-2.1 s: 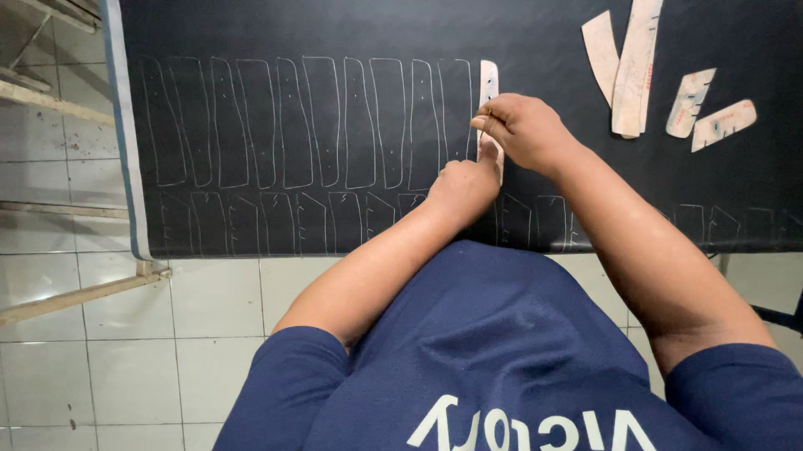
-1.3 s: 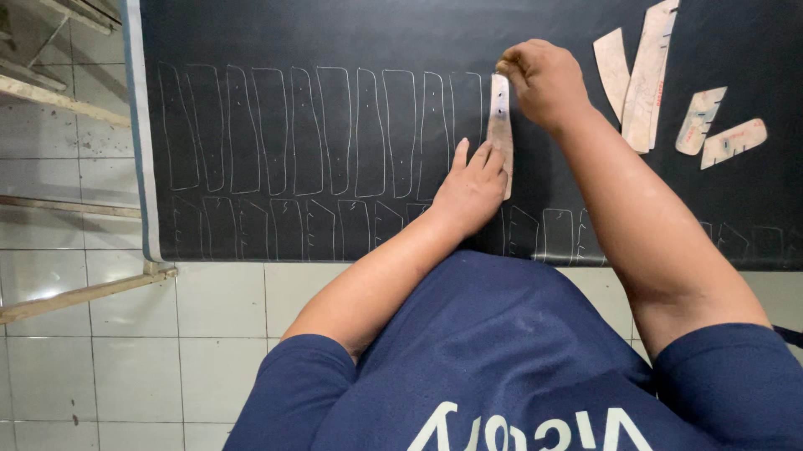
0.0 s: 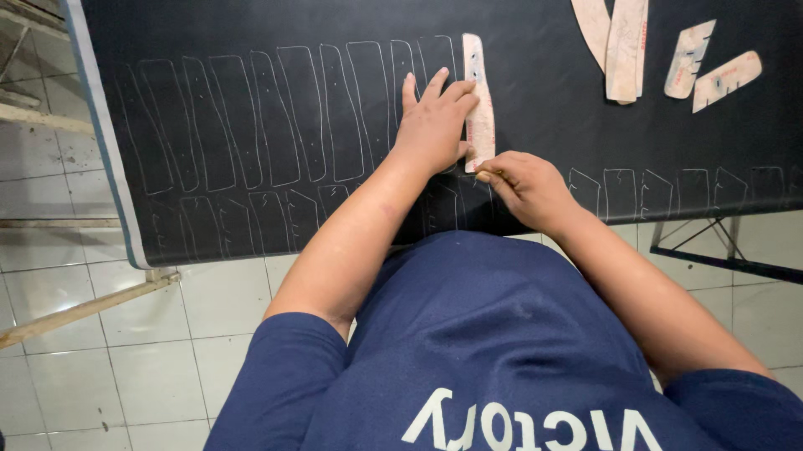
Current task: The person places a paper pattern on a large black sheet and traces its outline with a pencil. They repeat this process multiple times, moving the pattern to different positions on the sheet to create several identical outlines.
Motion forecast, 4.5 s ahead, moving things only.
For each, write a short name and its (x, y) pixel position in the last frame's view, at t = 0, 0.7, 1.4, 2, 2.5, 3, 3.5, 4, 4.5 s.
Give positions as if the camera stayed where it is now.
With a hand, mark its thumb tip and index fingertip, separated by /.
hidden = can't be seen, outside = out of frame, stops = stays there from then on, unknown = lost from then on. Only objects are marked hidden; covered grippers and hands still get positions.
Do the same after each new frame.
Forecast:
tapered paper pattern with two holes: (481, 103) (480, 102) (477, 102) (477, 102) (545, 89) (510, 101) (508, 104) (508, 98) (509, 97)
thin yellow pencil: (481, 174) (493, 73) (486, 48) (514, 136) (527, 133) (540, 130) (533, 134) (535, 143) (536, 142)
left hand: (467, 150)/(475, 98) (471, 143)/(475, 97) (470, 141)/(471, 96) (476, 127)/(461, 101) (498, 117)/(502, 109) (500, 152)/(492, 91) (501, 150)/(495, 91) (501, 143)/(494, 85) (503, 142)/(495, 89)
right hand: (482, 178)/(483, 172) (500, 72)/(502, 69) (490, 49)/(491, 45) (506, 139)/(494, 125) (536, 133)/(517, 138) (525, 135)/(533, 126) (527, 142)/(521, 120) (522, 158)/(520, 114) (523, 157)/(523, 113)

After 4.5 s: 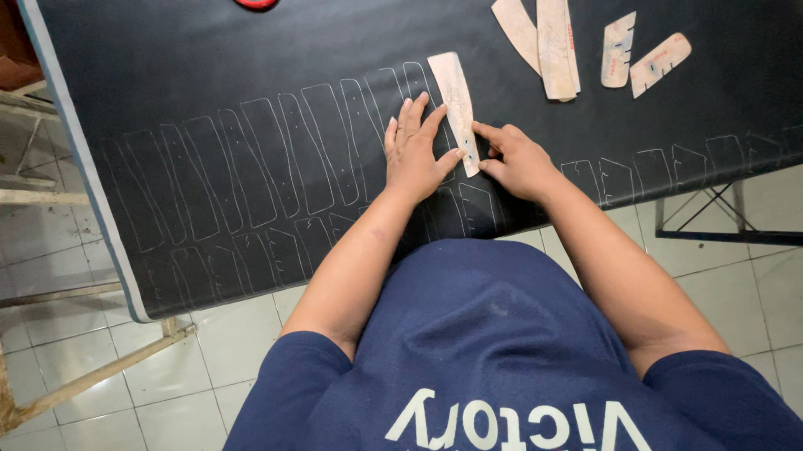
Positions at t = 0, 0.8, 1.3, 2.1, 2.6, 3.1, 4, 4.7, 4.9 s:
tapered paper pattern with two holes: (458, 113) (459, 106) (456, 86) (464, 103) stops
thin yellow pencil: (492, 149) (480, 98) (451, 106) (464, 45) (485, 122) (491, 172) (475, 128) (487, 153) (485, 158)
left hand: (460, 155)/(443, 108) (470, 153)/(464, 135) (474, 155)/(468, 156) (468, 150)/(471, 136) (472, 157)/(474, 132) (471, 162)/(471, 130) (456, 138)/(464, 133) (461, 145)/(462, 137) (460, 146)/(462, 138)
right hand: (482, 166)/(474, 125) (483, 106)/(481, 103) (448, 109)/(455, 110) (462, 32)/(466, 31) (493, 118)/(495, 115) (492, 178)/(494, 173) (479, 130)/(481, 128) (492, 155)/(493, 150) (489, 157)/(489, 154)

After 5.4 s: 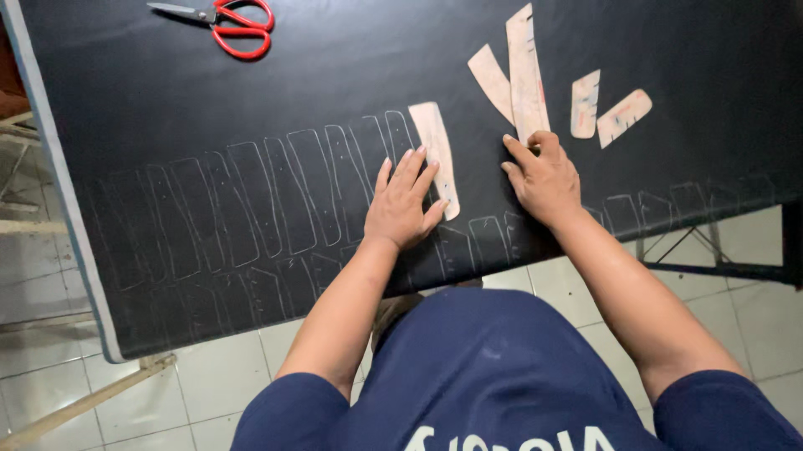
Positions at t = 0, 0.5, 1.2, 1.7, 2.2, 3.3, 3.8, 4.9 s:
tapered paper pattern with two holes: (438, 158) (434, 159) (435, 159) (475, 64) (468, 150) (465, 159) (465, 160) (461, 143)
thin yellow pencil: (533, 148) hidden hidden hidden (492, 195) hidden hidden (453, 154)
stack of long paper pattern strips: (522, 78) (571, 2) (557, 64) stops
short notched paper pattern: (585, 105) (612, 55) (606, 69) stops
short notched paper pattern with red print: (624, 116) (641, 105) (631, 112) stops
left hand: (444, 203)/(434, 161) (441, 207)/(428, 161) (447, 210)/(430, 160) (445, 207)/(427, 157) (450, 206)/(444, 164) (461, 207)/(455, 176) (462, 207)/(455, 175) (477, 207)/(469, 191)
right hand: (506, 165)/(506, 142) (543, 79)/(544, 55) (434, 145)/(429, 106) (496, 69)/(498, 56) (487, 202)/(483, 188) (492, 203)/(481, 166) (493, 203)/(482, 166) (451, 155)/(456, 152)

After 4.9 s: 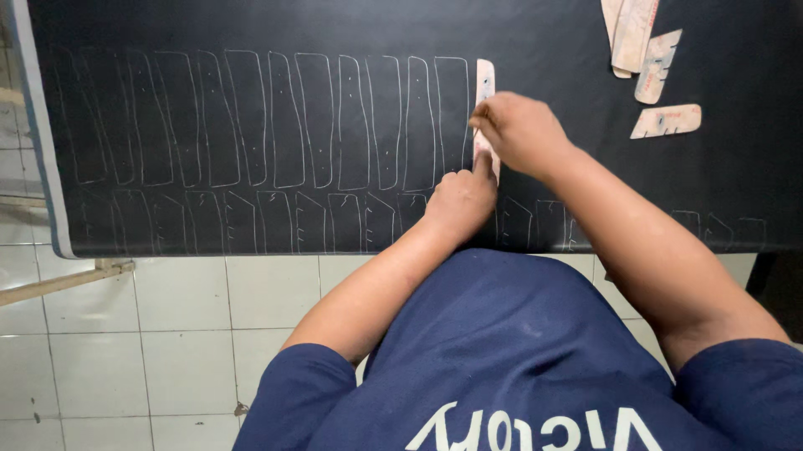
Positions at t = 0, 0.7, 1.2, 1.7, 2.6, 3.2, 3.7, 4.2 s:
tapered paper pattern with two holes: (486, 110) (488, 123) stops
thin yellow pencil: (476, 119) (490, 49) (510, 158) (504, 190) (488, 163) (499, 98) (499, 83) (560, 123)
left hand: (484, 182)/(479, 164) (488, 182)/(489, 170) (482, 173)/(489, 165) (476, 178)/(482, 130) (458, 150)/(479, 134) (481, 167)/(481, 131) (481, 168)/(482, 128) (481, 161)/(482, 122)
right hand: (474, 120)/(479, 118) (492, 52)/(495, 47) (516, 160)/(519, 155) (511, 193)/(512, 189) (486, 164)/(488, 162) (508, 95)/(507, 92) (506, 82)/(504, 76) (559, 123)/(562, 102)

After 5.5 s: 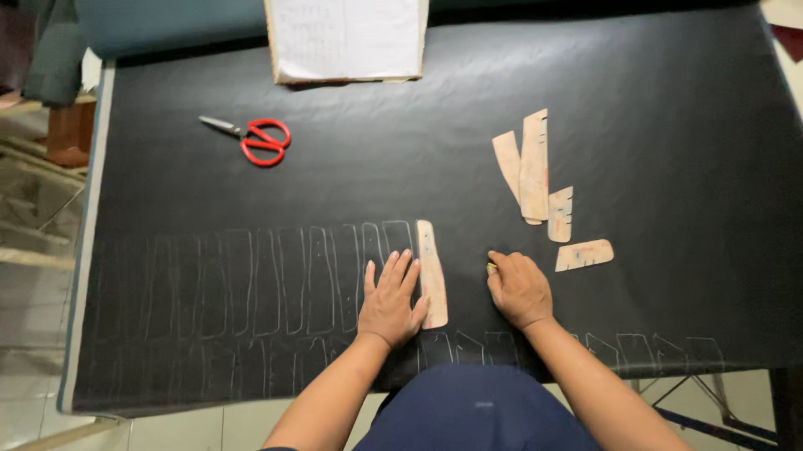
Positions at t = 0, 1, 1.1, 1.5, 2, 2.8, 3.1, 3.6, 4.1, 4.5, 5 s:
tapered paper pattern with two holes: (432, 276) (456, 272) (464, 301) (463, 306) (454, 273) (455, 272) (455, 272) (455, 271) (457, 271) (456, 270) (459, 277)
thin yellow pencil: (491, 267) (485, 297) (484, 300) (482, 312) (475, 276) (480, 279) (480, 280) (478, 279) (479, 279) (455, 245) (443, 259)
left hand: (427, 299)/(415, 260) (428, 298)/(414, 262) (428, 299)/(416, 264) (454, 330)/(449, 289) (448, 292)/(444, 253) (454, 310)/(444, 262) (454, 309)/(444, 261) (454, 310)/(444, 266) (455, 310)/(452, 274) stops
right hand: (491, 269)/(492, 256) (474, 271)/(467, 260) (481, 279)/(472, 268) (475, 329)/(476, 294) (473, 304)/(467, 262) (472, 307)/(468, 259) (470, 306)/(468, 259) (471, 307)/(468, 260) (472, 306)/(470, 261) (457, 253)/(456, 247) (442, 258)/(446, 256)

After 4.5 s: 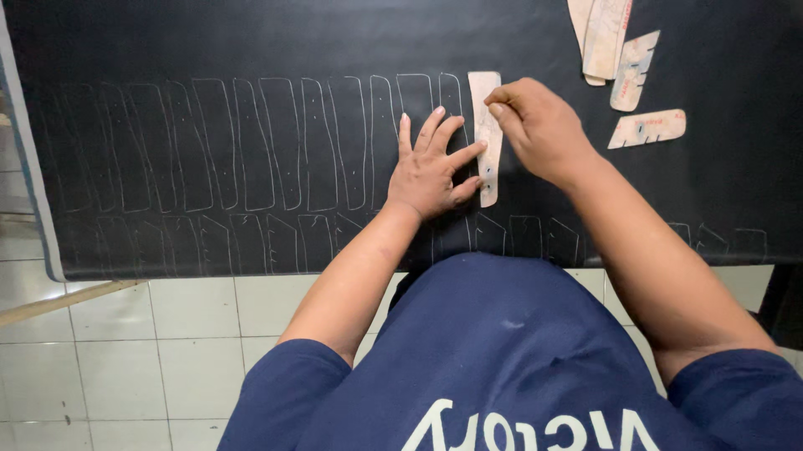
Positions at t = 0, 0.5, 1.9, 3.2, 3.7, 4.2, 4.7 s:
thin yellow pencil: (494, 99) (473, 120) (510, 100) (484, 153) (500, 172) (496, 192) (509, 88)
left hand: (481, 184)/(482, 146) (482, 185)/(482, 146) (484, 185)/(484, 142) (474, 169)/(480, 140) (485, 185)/(482, 144) (484, 185)/(483, 144) (484, 183)/(480, 127)
right hand: (496, 109)/(495, 102) (472, 118)/(477, 116) (510, 104)/(513, 98) (486, 163)/(485, 157) (505, 174)/(503, 169) (506, 199)/(501, 193) (500, 116)/(505, 79)

